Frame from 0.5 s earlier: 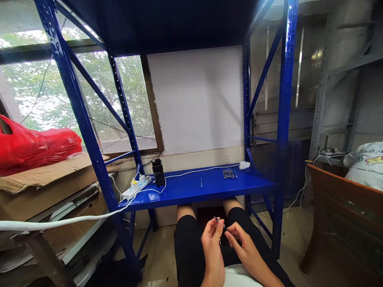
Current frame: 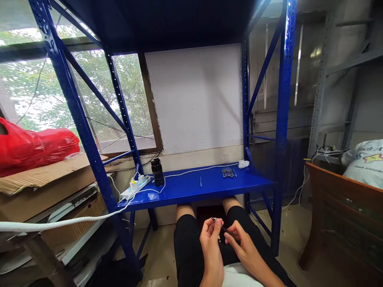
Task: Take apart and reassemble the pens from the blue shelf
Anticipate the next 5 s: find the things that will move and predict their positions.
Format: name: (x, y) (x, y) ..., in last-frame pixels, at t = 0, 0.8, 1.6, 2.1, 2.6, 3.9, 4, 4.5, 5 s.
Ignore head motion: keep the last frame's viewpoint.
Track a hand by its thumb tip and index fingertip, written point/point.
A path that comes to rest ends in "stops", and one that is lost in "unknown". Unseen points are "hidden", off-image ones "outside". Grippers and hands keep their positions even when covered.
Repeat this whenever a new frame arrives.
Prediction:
gray and black pen: (219, 224) (214, 223) (221, 220) (209, 219) (218, 219) stops
left hand: (218, 221)/(218, 222) (204, 218)/(204, 215) (228, 224)/(229, 224) (210, 217)/(213, 222) (225, 223)/(226, 227) (226, 223)/(226, 220) (225, 223)/(225, 219) (223, 222)/(224, 219) (222, 221)/(223, 218)
right hand: (226, 233)/(227, 237) (225, 231)/(223, 235) (227, 229)/(224, 229) (225, 232)/(226, 232) (227, 231)/(228, 233) (228, 229)/(226, 233) (227, 229)/(226, 232) (228, 228)/(228, 237) (227, 229)/(227, 235)

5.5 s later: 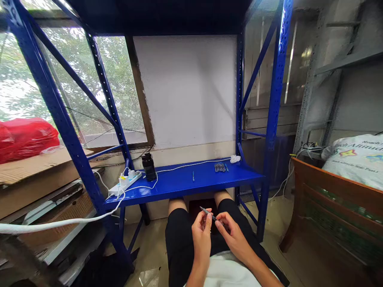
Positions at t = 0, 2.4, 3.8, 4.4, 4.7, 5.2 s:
gray and black pen: (209, 214) (209, 175) (191, 176) stops
gray and black pen: (215, 167) (215, 167) (215, 167) (211, 173) (212, 164) (204, 197)
right hand: (217, 221)/(216, 226) (221, 160)/(218, 170) (207, 175)/(210, 171) (210, 172)/(213, 169) (212, 166)/(212, 166) (208, 197)/(209, 203)

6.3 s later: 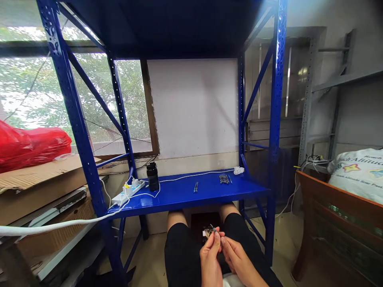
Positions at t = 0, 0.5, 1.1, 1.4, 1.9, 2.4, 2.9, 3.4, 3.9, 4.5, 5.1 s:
gray and black pen: (216, 232) (215, 233) (217, 232) (216, 233) (216, 234) (216, 234) (213, 234) (198, 229) (204, 229) (205, 229) (216, 231)
left hand: (219, 236)/(219, 229) (218, 234)/(217, 230) (219, 234)/(218, 227) (219, 233)/(215, 230) (219, 233)/(216, 231) (218, 233)/(214, 230) (216, 233)/(213, 230) (196, 229)/(195, 224) (201, 228)/(201, 223) (209, 229)/(206, 225) (223, 233)/(220, 228)
right hand: (222, 240)/(220, 252) (221, 242)/(219, 253) (222, 242)/(219, 247) (220, 244)/(219, 248) (220, 243)/(220, 249) (220, 243)/(221, 248) (220, 244)/(220, 248) (221, 242)/(217, 247) (221, 241)/(218, 249) (220, 242)/(217, 248) (223, 240)/(218, 239)

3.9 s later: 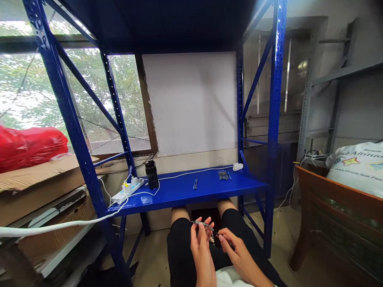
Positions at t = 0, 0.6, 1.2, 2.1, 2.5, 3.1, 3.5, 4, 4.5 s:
gray and black pen: (203, 225) (204, 225) (215, 227) (205, 224) (216, 228) (215, 227) stops
left hand: (200, 224)/(200, 219) (207, 226)/(205, 221) (221, 229)/(218, 224) (213, 227)/(210, 223) (224, 231)/(223, 228) (222, 230)/(222, 229) (221, 229)/(221, 228) (219, 228)/(221, 227) (215, 227)/(214, 223)
right hand: (219, 237)/(217, 244) (219, 237)/(216, 243) (222, 235)/(217, 235) (221, 236)/(219, 243) (222, 237)/(223, 241) (221, 240)/(220, 240) (221, 236)/(218, 238) (222, 235)/(220, 237) (222, 234)/(222, 235)

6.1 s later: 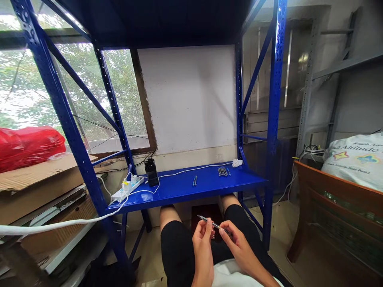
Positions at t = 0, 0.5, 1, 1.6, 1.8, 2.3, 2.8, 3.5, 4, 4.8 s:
gray and black pen: (211, 223) (211, 222) (211, 222) (211, 222) (214, 225) (211, 223) (213, 224) (213, 224) (210, 223) (203, 176)
left hand: (211, 221)/(212, 221) (210, 221)/(211, 217) (210, 221)/(211, 217) (210, 221)/(212, 217) (210, 221)/(211, 218) (209, 221)/(211, 217) (208, 221)/(210, 217) (208, 221)/(209, 217) (209, 221)/(212, 219) (203, 220)/(206, 222)
right hand: (221, 230)/(219, 234) (223, 227)/(221, 235) (223, 228)/(220, 235) (222, 228)/(219, 236) (220, 231)/(218, 234) (222, 229)/(219, 236) (221, 229)/(219, 235) (220, 229)/(219, 234) (222, 224)/(220, 232) (223, 161)/(224, 171)

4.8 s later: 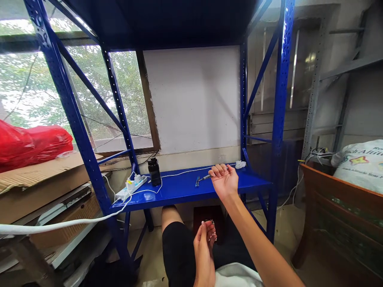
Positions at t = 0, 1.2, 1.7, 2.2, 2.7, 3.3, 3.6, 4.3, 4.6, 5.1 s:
gray and black pen: (206, 177) (208, 180) (199, 181) stops
gray and black pen: (222, 173) (222, 173) (222, 173) (222, 173) (219, 176) (215, 171) (212, 164) (212, 227) (216, 227) (212, 225)
left hand: (206, 222)/(209, 224) (209, 224)/(215, 226) (209, 226)/(216, 230) (211, 226)/(218, 231) (212, 226)/(218, 231) (213, 226)/(219, 232) (216, 225)/(222, 232) (210, 224)/(216, 223) (215, 225)/(221, 225) (212, 225)/(214, 220)
right hand: (227, 163)/(228, 172) (204, 181)/(205, 180) (204, 182)/(207, 178) (215, 180)/(218, 177) (218, 180)/(220, 177) (215, 176)/(218, 173) (215, 168)/(215, 168) (209, 237)/(207, 235) (212, 236)/(209, 234) (215, 230)/(212, 238)

